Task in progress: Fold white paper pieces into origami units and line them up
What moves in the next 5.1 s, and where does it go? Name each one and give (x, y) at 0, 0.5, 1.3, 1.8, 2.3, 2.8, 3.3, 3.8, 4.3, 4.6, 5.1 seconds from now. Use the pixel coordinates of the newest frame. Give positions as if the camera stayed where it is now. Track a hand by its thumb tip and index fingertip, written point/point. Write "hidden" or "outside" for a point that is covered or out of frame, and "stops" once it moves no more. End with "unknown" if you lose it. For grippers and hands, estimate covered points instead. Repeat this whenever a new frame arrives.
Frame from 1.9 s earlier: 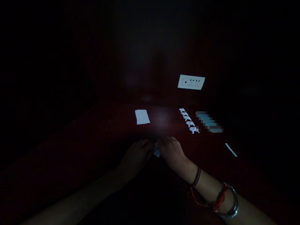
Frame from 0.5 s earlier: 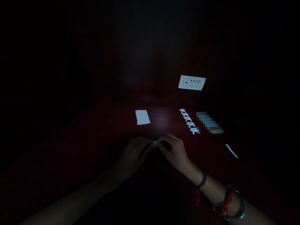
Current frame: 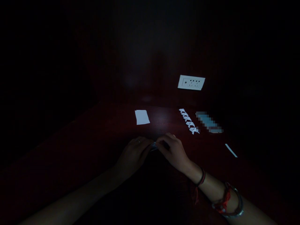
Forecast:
small folded white paper: (154, 146) (156, 147) (155, 148) (155, 149) (153, 149) (155, 150) (155, 150) (152, 146) (155, 149) (160, 153) (159, 152)
left hand: (149, 148)/(155, 146) (150, 147)/(154, 144) (151, 146)/(153, 146) (152, 145)/(153, 148) (149, 145)/(150, 147) (152, 145)/(153, 147) (152, 145)/(152, 150) (149, 142)/(149, 146) (152, 151)/(156, 142) (153, 165)/(160, 154) (153, 171)/(163, 157)
right hand: (158, 144)/(157, 146) (160, 143)/(157, 145) (159, 143)/(157, 145) (158, 143)/(157, 147) (156, 147)/(153, 147) (156, 144)/(155, 146) (158, 141)/(156, 146) (158, 145)/(155, 140) (162, 150)/(160, 145) (165, 151)/(164, 151) (165, 152)/(166, 151)

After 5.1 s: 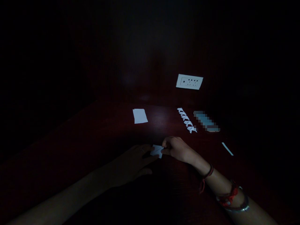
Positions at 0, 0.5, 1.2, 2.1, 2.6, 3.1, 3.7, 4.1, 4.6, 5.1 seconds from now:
left hand: (150, 171)/(161, 156) (151, 170)/(161, 157) (151, 170)/(161, 157) (151, 170)/(160, 157) (151, 168)/(160, 156) (151, 167)/(160, 155) (151, 164)/(160, 153) stops
right hand: (163, 151)/(164, 150) (163, 151)/(163, 148) (164, 149)/(164, 148) (162, 147)/(162, 148) (161, 150)/(158, 149) (164, 153)/(159, 155) (163, 152)/(158, 153) (163, 156)/(159, 157) (165, 160)/(157, 158) (164, 158)/(156, 154)

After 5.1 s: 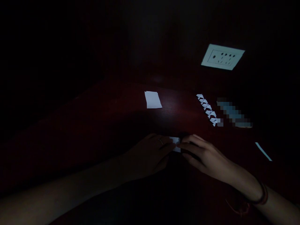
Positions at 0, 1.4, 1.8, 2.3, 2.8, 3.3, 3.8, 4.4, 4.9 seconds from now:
small folded white paper: (175, 144) (174, 145) (174, 144) (176, 145) (182, 149) (182, 151) stops
left hand: (168, 157)/(178, 146) (162, 155)/(177, 146) (161, 155)/(176, 148) (163, 148)/(180, 143) (167, 153)/(183, 153) (173, 160)/(187, 159) (173, 165)/(188, 158) stops
right hand: (186, 155)/(176, 148) (186, 156)/(175, 148) (185, 150)/(181, 151) (195, 148)/(187, 147) (186, 159)/(180, 151) (188, 153)/(185, 152) (190, 147)/(190, 150) stops

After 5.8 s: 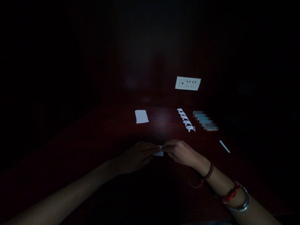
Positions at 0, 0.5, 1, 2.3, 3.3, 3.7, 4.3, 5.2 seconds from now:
left hand: (152, 158)/(163, 151) (152, 157)/(162, 150) (151, 157)/(160, 152) (152, 165)/(160, 154) (149, 161)/(161, 153) (147, 159)/(160, 151) stops
right hand: (168, 152)/(160, 153) (168, 152)/(163, 155) (172, 148)/(164, 148) (164, 150)/(163, 150) (165, 159)/(160, 161) (165, 161)/(161, 162) (167, 155)/(161, 155) (166, 154)/(161, 152)

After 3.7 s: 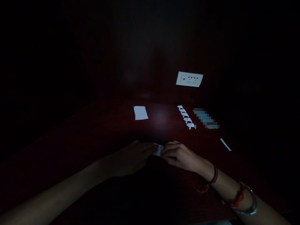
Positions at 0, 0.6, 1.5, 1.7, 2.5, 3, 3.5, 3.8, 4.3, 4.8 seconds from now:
right hand: (166, 160)/(161, 161) (167, 154)/(161, 154) (166, 152)/(161, 150) (165, 154)/(161, 152) (159, 159)/(160, 156) (162, 149)/(162, 152) (162, 149)/(162, 151) (163, 149)/(163, 151) (164, 148)/(162, 149) (165, 154)/(160, 155)

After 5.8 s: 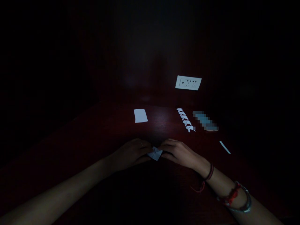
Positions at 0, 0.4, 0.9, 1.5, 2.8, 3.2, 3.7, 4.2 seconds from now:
left hand: (151, 159)/(157, 151) (150, 154)/(155, 152) (149, 151)/(156, 144) (149, 157)/(159, 150) (152, 154)/(157, 153) (145, 154)/(158, 149) (147, 158)/(159, 153) (149, 157)/(160, 153)
right hand: (163, 157)/(158, 152) (162, 155)/(157, 151) (163, 150)/(159, 143) (177, 137)/(172, 132) (163, 157)/(158, 154) (165, 156)/(159, 151) (163, 157)/(161, 156) (163, 154)/(161, 155)

